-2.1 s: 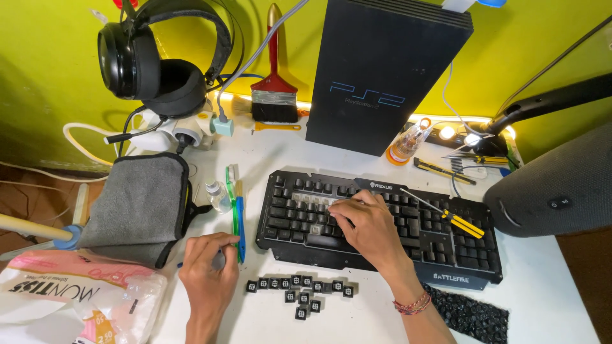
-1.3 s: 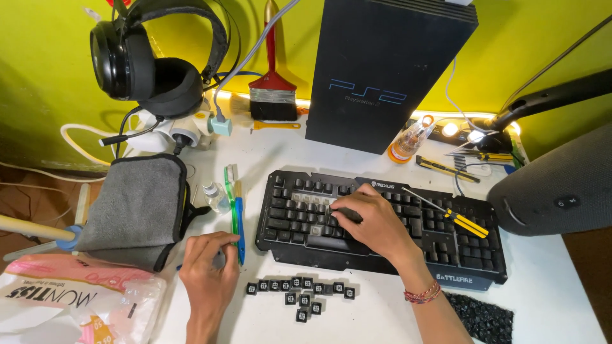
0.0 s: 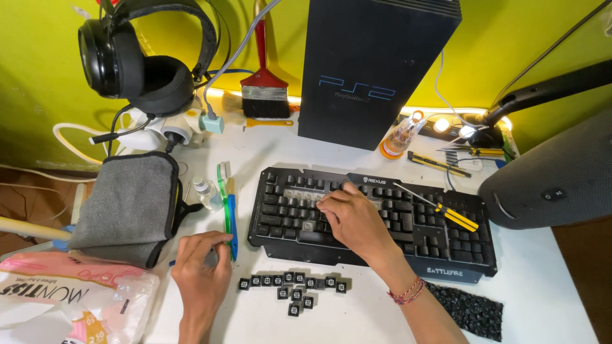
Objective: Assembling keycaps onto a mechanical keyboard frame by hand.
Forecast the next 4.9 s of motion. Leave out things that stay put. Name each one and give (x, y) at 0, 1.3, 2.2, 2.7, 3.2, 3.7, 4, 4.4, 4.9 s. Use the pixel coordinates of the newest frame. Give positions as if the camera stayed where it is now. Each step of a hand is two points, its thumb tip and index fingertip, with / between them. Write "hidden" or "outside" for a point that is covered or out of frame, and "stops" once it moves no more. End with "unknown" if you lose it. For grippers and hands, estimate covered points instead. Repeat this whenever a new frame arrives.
left hand: (219, 240)/(230, 237) (219, 241)/(230, 237) (217, 240)/(230, 237) (217, 241)/(230, 237) (217, 241)/(228, 237) (218, 241)/(227, 243) (217, 253)/(226, 256) stops
right hand: (326, 207)/(320, 210) (323, 212)/(319, 204) (328, 207)/(329, 213) (327, 211)/(322, 208) (324, 210)/(320, 207) (325, 231)/(316, 232) (326, 258)/(316, 261) (338, 253)/(329, 256) (335, 258)/(326, 261)

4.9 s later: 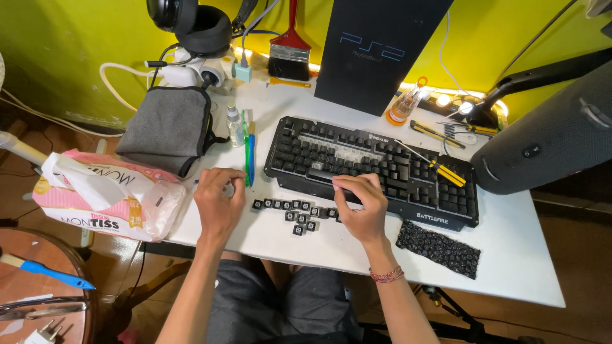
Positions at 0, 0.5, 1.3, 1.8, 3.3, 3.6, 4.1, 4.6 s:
black keycap: (302, 219) (302, 219) (302, 219) (302, 219) hidden (288, 230) hidden hidden
left hand: (235, 176)/(244, 178) (237, 177)/(245, 179) (238, 180)/(247, 182) (266, 209)/(279, 209) (284, 232)/(288, 227) (286, 234)/(289, 227) (305, 219)/(311, 206) (316, 208)/(318, 196)
right hand: (338, 185)/(331, 183) (336, 187)/(328, 187) (331, 193)/(323, 193) (329, 192)/(321, 191) (331, 193)/(323, 193) (332, 193)/(324, 193) (324, 203)/(320, 196) (317, 202)/(312, 201)

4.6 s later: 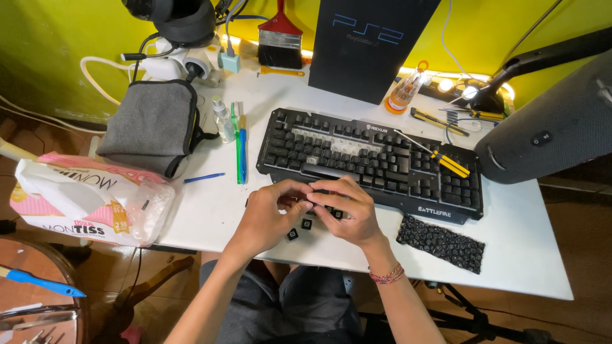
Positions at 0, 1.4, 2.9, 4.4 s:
black keycap: hidden (309, 195) (312, 164) (351, 128)
left hand: (311, 205)/(313, 193) (304, 193)/(309, 184) (314, 174)/(313, 158) (328, 150)/(330, 149)
right hand: (312, 200)/(307, 199) (317, 199)/(314, 186) (324, 182)/(318, 170) (354, 136)/(350, 127)

